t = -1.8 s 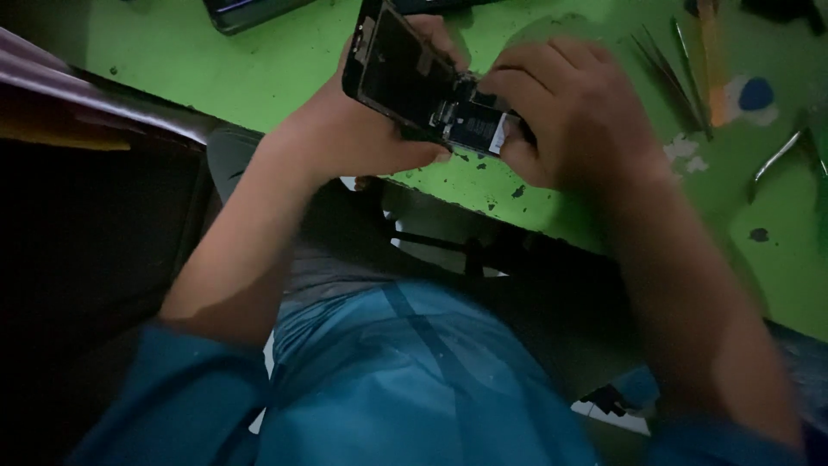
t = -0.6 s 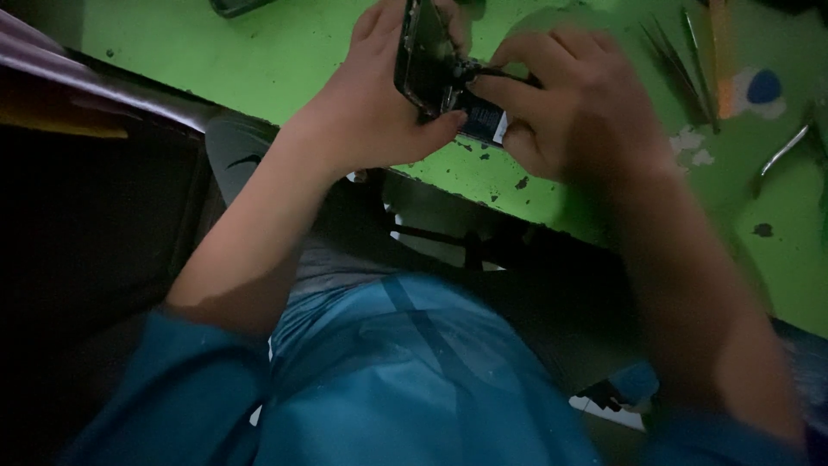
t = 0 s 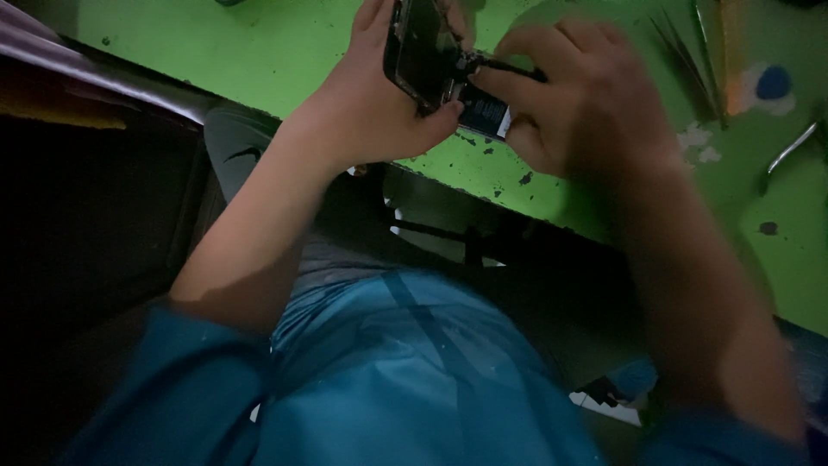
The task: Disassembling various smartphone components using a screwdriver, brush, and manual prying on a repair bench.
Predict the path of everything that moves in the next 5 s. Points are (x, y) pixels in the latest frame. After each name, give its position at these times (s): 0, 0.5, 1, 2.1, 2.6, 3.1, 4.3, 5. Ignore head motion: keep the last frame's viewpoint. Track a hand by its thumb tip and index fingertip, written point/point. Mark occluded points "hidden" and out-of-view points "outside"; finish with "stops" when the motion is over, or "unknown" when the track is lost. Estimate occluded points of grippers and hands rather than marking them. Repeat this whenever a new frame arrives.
left hand: (459, 101)/(460, 51) (460, 102)/(466, 55) (459, 85)/(459, 47) (460, 77)/(454, 51) (463, 77)/(435, 27) (461, 78)/(443, 35) (458, 76)/(430, 3) (464, 68)/(445, 18)
right hand: (504, 100)/(483, 69) (503, 99)/(485, 69) (505, 108)/(484, 70) (509, 109)/(488, 66) (521, 102)/(509, 74) (514, 116)/(488, 64) (501, 86)/(495, 59) (501, 95)/(483, 60)

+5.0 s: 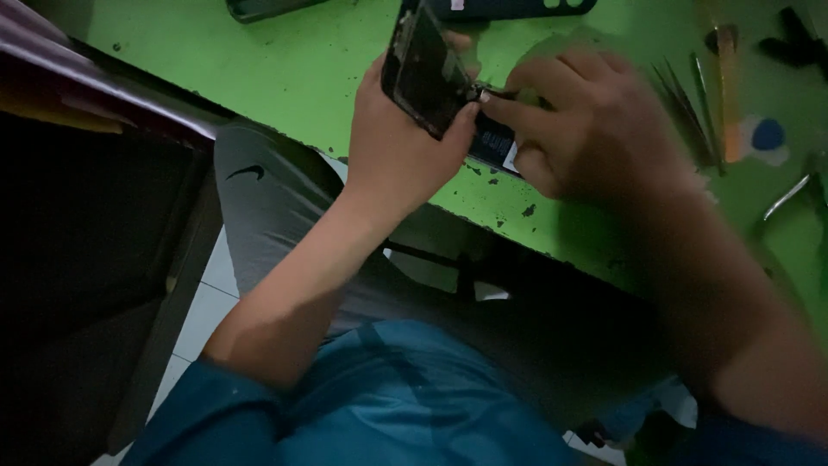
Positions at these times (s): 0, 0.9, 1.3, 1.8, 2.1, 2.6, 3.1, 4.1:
left hand: (476, 103)/(460, 54) (469, 111)/(427, 57) (469, 112)/(419, 50) (471, 100)/(457, 58) (471, 104)/(435, 45) (471, 107)/(436, 50) (469, 114)/(453, 69) (474, 101)/(461, 71)
right hand: (509, 131)/(493, 96) (549, 122)/(534, 98) (515, 143)/(498, 95) (504, 141)/(490, 98) (503, 139)/(492, 98) (503, 130)/(491, 100) (504, 121)/(497, 99) (502, 131)/(496, 102)

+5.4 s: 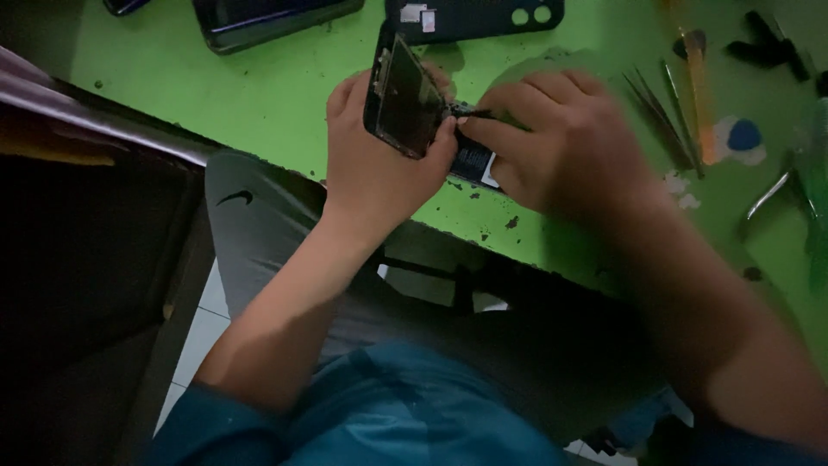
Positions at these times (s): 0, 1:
left hand: (447, 122)/(414, 78) (446, 131)/(443, 85)

